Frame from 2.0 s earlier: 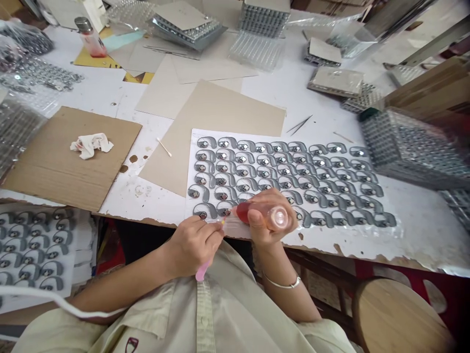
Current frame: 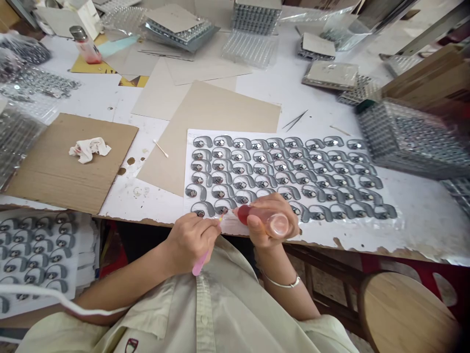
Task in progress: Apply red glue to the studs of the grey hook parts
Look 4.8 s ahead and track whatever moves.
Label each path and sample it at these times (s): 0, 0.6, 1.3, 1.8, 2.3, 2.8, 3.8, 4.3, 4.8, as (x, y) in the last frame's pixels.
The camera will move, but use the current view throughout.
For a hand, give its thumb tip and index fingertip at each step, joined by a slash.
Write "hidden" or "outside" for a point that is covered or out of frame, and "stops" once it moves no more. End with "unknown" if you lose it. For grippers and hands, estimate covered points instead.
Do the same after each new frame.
red glue squeeze bottle: (261, 219) (266, 231) (268, 235) (267, 236) (267, 237) (265, 236) (262, 236) (354, 223) (324, 215)
pink applicator stick: (206, 250) (205, 244) (204, 237) (203, 234) (198, 225) (196, 222) (196, 222) (195, 233) (234, 257)
left hand: (214, 228)/(221, 231) (212, 225)/(216, 232) (213, 223)/(218, 229) (213, 223)/(217, 228) (212, 219)/(214, 223) (213, 218)/(214, 220) (213, 219)/(214, 220) (216, 225)/(219, 224) (242, 236)/(249, 242)
right hand: (247, 215)/(257, 210) (254, 229)/(267, 219) (258, 235)/(273, 226) (257, 233)/(272, 225) (257, 236)/(268, 226) (256, 237)/(267, 226) (249, 239)/(262, 225) (397, 226)/(355, 205) (329, 220)/(307, 200)

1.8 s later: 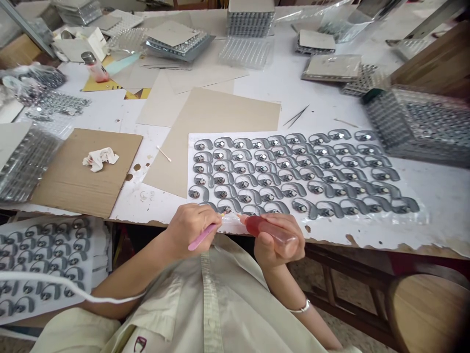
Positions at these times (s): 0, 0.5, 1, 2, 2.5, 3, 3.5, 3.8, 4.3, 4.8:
red glue squeeze bottle: (269, 232) (269, 234) (267, 233) (264, 233) (359, 216) (324, 208) (291, 211) (286, 211) stops
pink applicator stick: (206, 233) (201, 224) (199, 222) (199, 221) (198, 232) (237, 255) stops
left hand: (215, 222)/(219, 227) (215, 219)/(216, 222) (215, 218)/(216, 219) (215, 218)/(217, 219) (218, 224)/(221, 222) (244, 235)/(252, 239) (243, 239)/(243, 245) (246, 237)/(244, 244) (241, 238)/(242, 246) (239, 238)/(242, 245)
right hand: (259, 231)/(273, 222) (259, 233)/(270, 223) (257, 234)/(269, 223) (251, 236)/(263, 222) (403, 217)/(360, 198) (328, 212)/(307, 195) (279, 213)/(275, 203) (269, 213)/(270, 204) (271, 212)/(272, 205) (271, 212)/(273, 207)

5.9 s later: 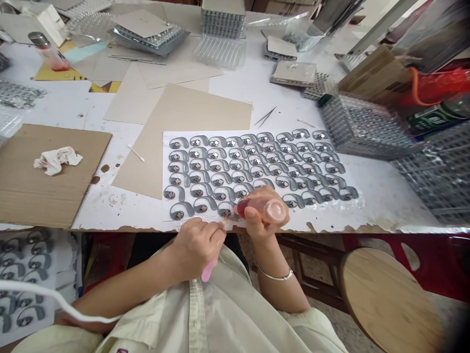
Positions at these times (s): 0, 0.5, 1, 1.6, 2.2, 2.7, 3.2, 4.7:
red glue squeeze bottle: (260, 209) (262, 211) (267, 219) (273, 229) (269, 230) (259, 246) (261, 250) (266, 243)
pink applicator stick: (213, 255) (213, 255) (211, 252) (211, 252) (211, 252) (210, 252) (210, 250) (205, 241)

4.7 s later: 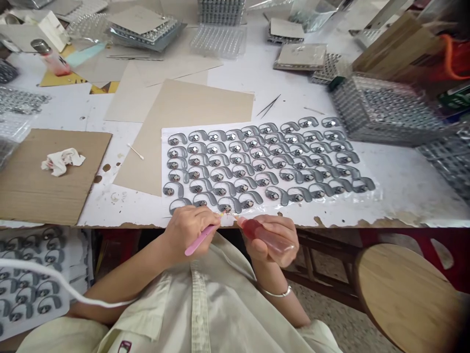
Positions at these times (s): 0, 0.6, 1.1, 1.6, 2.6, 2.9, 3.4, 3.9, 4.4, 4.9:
red glue squeeze bottle: (266, 238) (264, 237) (262, 235) (262, 218) (261, 179) (254, 180) (246, 180) stops
pink applicator stick: (203, 236) (198, 224) stops
left hand: (213, 224)/(218, 227) (213, 219)/(215, 221) (214, 216)/(215, 218) (214, 217)/(216, 219) (211, 207)/(208, 210) (213, 207)/(208, 210) (213, 208)/(206, 213) stops

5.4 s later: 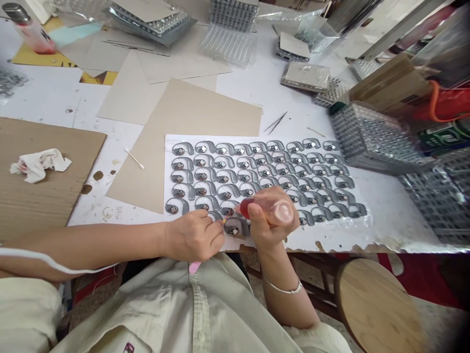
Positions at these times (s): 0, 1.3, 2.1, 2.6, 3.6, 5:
red glue squeeze bottle: (266, 209) (272, 216) (273, 221) (273, 223) (269, 224) (267, 224)
pink applicator stick: (206, 248) (206, 248) (205, 247) (204, 239) (202, 221) (202, 219)
left hand: (222, 233)/(212, 238) (223, 229)/(215, 234) (221, 230)/(213, 234) (218, 227)/(215, 228) (214, 219)/(220, 222) (214, 218)/(219, 221)
right hand: (250, 202)/(255, 207) (256, 209)/(262, 205) (256, 214)/(263, 214) (255, 215)/(262, 214) (252, 217)/(257, 217) (250, 217)/(256, 212)

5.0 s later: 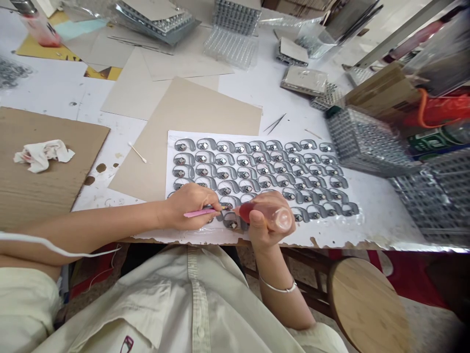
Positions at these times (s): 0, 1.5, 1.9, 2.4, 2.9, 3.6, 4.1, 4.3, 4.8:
red glue squeeze bottle: (266, 216) (266, 179) (257, 181) (256, 180) (257, 180) (258, 180) (259, 179) (264, 179) (276, 197)
pink applicator stick: (203, 212) (211, 219) stops
left hand: (215, 211)/(220, 215) (223, 207)/(216, 211) (223, 210)/(216, 214) (221, 209)/(214, 214) (221, 208)/(215, 212) (221, 207)/(216, 211) stops
right hand: (250, 209)/(256, 205) (248, 176)/(254, 181) (240, 178)/(246, 184) (239, 176)/(246, 182) (241, 175)/(247, 183) (243, 173)/(249, 180) (242, 173)/(248, 179) (251, 174)/(257, 179) (262, 194)/(270, 186)

